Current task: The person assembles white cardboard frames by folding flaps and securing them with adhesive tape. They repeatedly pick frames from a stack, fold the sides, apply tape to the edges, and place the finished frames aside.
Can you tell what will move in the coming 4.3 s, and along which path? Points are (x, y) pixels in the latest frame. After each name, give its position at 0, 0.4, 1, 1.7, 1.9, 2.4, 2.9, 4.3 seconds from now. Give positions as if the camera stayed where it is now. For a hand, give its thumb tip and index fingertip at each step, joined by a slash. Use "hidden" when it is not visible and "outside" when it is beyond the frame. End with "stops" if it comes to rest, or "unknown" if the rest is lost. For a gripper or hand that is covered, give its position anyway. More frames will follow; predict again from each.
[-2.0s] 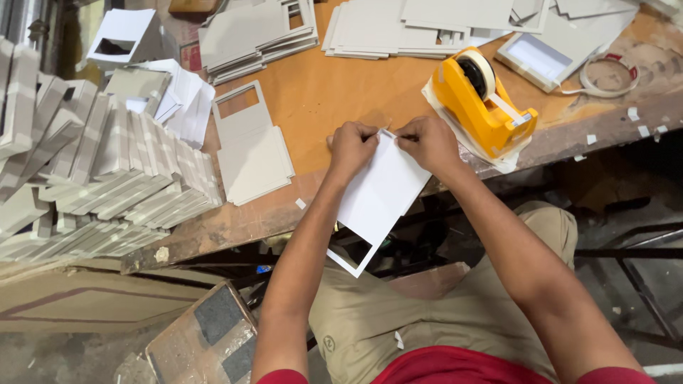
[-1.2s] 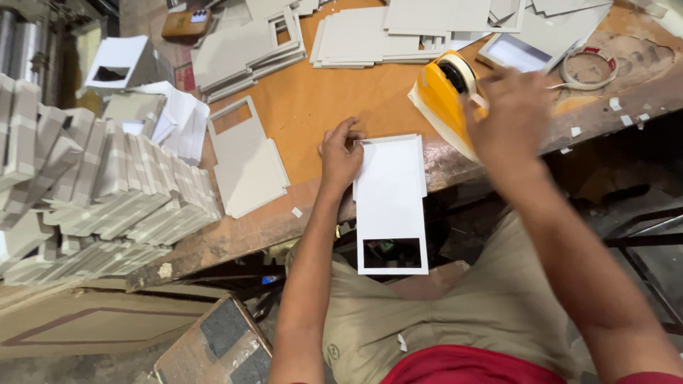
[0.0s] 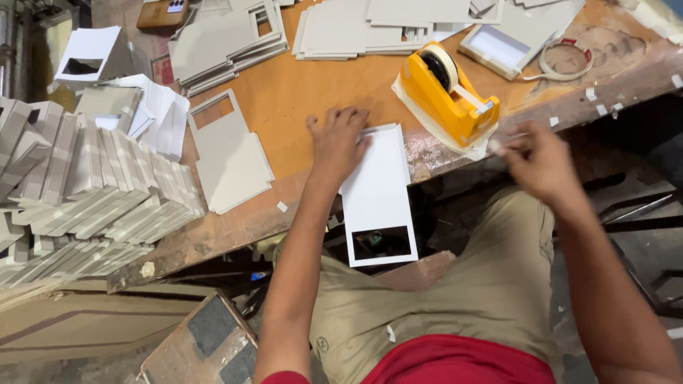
white cardboard box frame with window: (378, 195) (373, 185) (362, 176) (346, 187) (338, 193) (381, 184) (383, 187) (391, 175)
strip of white tape: (495, 146) (435, 134) (413, 177) (409, 189) (407, 187) hidden hidden hidden
left hand: (365, 137)/(364, 120) (384, 140)/(378, 139) (387, 179)/(381, 186) (388, 186)/(382, 199) (389, 186)/(385, 192) (328, 137)/(325, 141) (331, 140)/(330, 134) (327, 147)/(328, 143)
right hand: (500, 150)/(509, 135) (443, 133)/(444, 106) (426, 177)/(418, 142) (417, 190)/(414, 157) (417, 184)/(431, 144) (360, 142)/(365, 128) (350, 142)/(351, 135) (461, 88)/(471, 82)

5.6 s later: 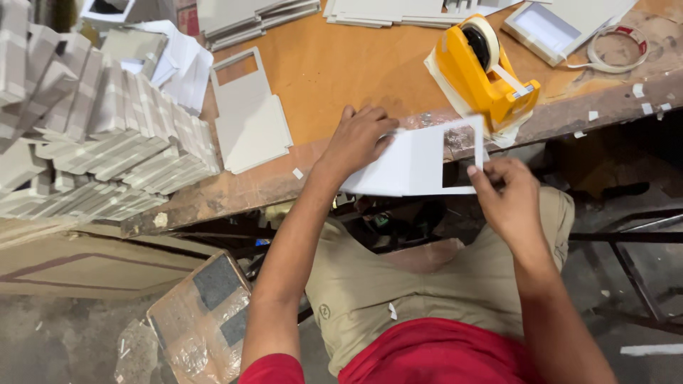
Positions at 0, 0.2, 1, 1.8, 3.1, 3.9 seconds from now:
white cardboard box frame with window: (414, 162) (401, 166) (372, 134) (377, 131) (374, 163) (374, 168)
strip of white tape: hidden (440, 99) (413, 114) (407, 97) (417, 115) (402, 123)
left hand: (388, 142)/(395, 125) (382, 142)/(381, 129) (349, 127)/(344, 124) (350, 121)/(345, 113) (349, 136)/(346, 126) (345, 138)/(349, 131)
right hand: (472, 170)/(477, 170) (430, 126)/(437, 117) (407, 131)/(408, 123) (402, 116)/(401, 106) (428, 115)/(425, 82) (408, 123)/(405, 72)

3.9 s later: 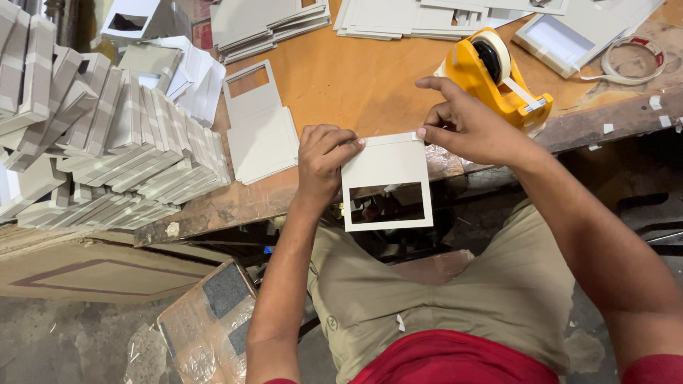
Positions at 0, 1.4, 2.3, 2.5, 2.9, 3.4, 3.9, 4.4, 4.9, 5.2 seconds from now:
white cardboard box frame with window: (385, 180) (376, 166) (378, 160) (375, 156) (373, 155) (375, 155) (362, 161) (362, 161) (361, 155) (364, 151)
strip of white tape: (414, 135) (395, 138) hidden hidden hidden hidden hidden hidden hidden hidden
strip of white tape: hidden hidden hidden (501, 91) (518, 88) (574, 139) (404, 235) (379, 269) (346, 207) (331, 178)
left hand: (357, 148)/(361, 142) (358, 153)/(349, 149) (356, 155)/(349, 149) (353, 154)/(347, 149) (350, 153)/(346, 147) (351, 155)/(345, 140) (354, 228)/(360, 221) (359, 271)/(367, 264) (310, 190)/(307, 189) (327, 183)/(323, 178)
right hand: (421, 136)/(419, 85) (398, 138)/(405, 132) (443, 145)/(452, 142) (510, 94)/(519, 89) (527, 91)/(538, 91) (584, 144)/(590, 144) (414, 237)/(416, 213) (384, 263)/(381, 244) (355, 196)/(354, 176) (350, 188)/(350, 178)

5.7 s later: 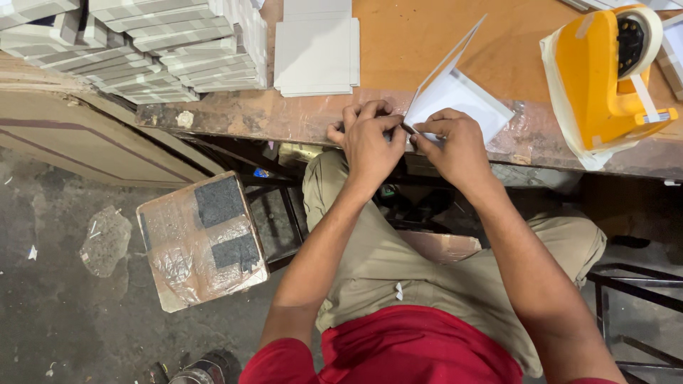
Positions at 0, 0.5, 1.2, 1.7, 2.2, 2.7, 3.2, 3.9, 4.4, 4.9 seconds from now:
strip of white tape: hidden hidden hidden hidden hidden hidden (640, 105) (642, 132) (565, 172) (498, 122)
left hand: (401, 130)/(400, 124) (405, 140)/(405, 124) (414, 172)/(420, 141) (405, 81)/(382, 49) (448, 144)/(450, 128) (451, 142)/(450, 140) (453, 142)/(453, 135) (453, 141)/(452, 133) (470, 137)/(461, 134) (486, 125)/(479, 123)
right hand: (416, 137)/(417, 126) (419, 143)/(411, 129) (432, 154)/(409, 122) (434, 148)/(497, 91) (435, 141)/(520, 100) (453, 155)/(503, 114) (650, 116)/(662, 111) (655, 142)/(677, 145) (569, 177)/(586, 173) (505, 124)/(522, 119)

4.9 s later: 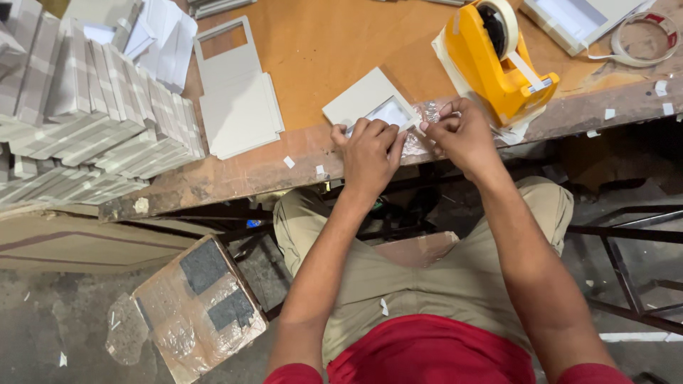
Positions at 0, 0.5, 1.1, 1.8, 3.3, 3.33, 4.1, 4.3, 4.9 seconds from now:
white cardboard box frame with window: (371, 107) (371, 106) (374, 98) (393, 112) (365, 112) (363, 111) (357, 114) stops
strip of white tape: hidden hidden hidden hidden (549, 63) (548, 63) (600, 116) (519, 146) (369, 162)
left hand: (403, 134)/(397, 134) (404, 134)/(398, 133) (412, 131)/(409, 109) (408, 154)/(387, 66) (369, 111)/(333, 85) (366, 109)/(331, 85) (359, 122)/(328, 91) (364, 162)/(341, 105) (360, 172)/(340, 115)
right hand: (425, 125)/(441, 116) (421, 118)/(439, 113) (420, 122)/(424, 120) (433, 134)/(433, 130) (556, 61)/(564, 64) (555, 59)/(563, 64) (602, 122)/(617, 124) (517, 146)/(532, 144) (368, 159)/(385, 141)

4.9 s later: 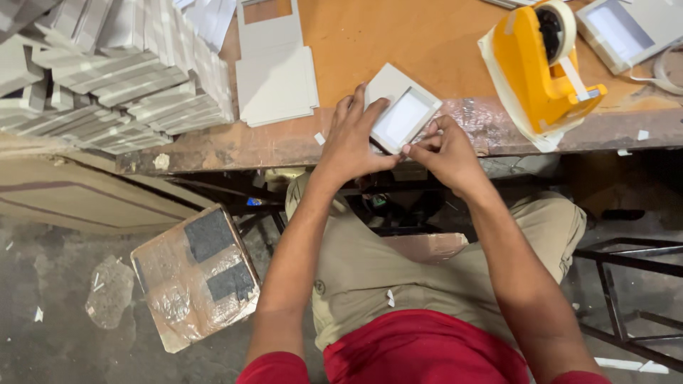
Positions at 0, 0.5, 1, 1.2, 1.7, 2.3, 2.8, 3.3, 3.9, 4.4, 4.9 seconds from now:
white cardboard box frame with window: (398, 108) (402, 109) (402, 112) (410, 115) (430, 133) (376, 94) (379, 99) (380, 100) (378, 98) (379, 98) (383, 102)
strip of white tape: hidden hidden hidden hidden hidden (574, 71) (593, 100) (545, 152) (409, 114) (405, 117) hidden
left hand: (396, 160)/(384, 100) (397, 166)/(388, 102) (395, 165)/(388, 104) (400, 170)/(394, 116) (413, 201)/(411, 147) (385, 151)/(371, 113) (387, 155)/(375, 116) (389, 155)/(375, 117) (388, 153)/(375, 119) (391, 150)/(373, 111) (378, 160)/(362, 101)
right hand: (406, 147)/(424, 132) (404, 152)/(415, 135) (408, 155)/(415, 148) (410, 158)/(409, 153) (420, 184)/(431, 168) (583, 77)/(588, 75) (605, 99)/(625, 97) (544, 156)/(553, 150) (411, 113)/(425, 87) (407, 115)/(424, 101) (430, 114)/(435, 87)

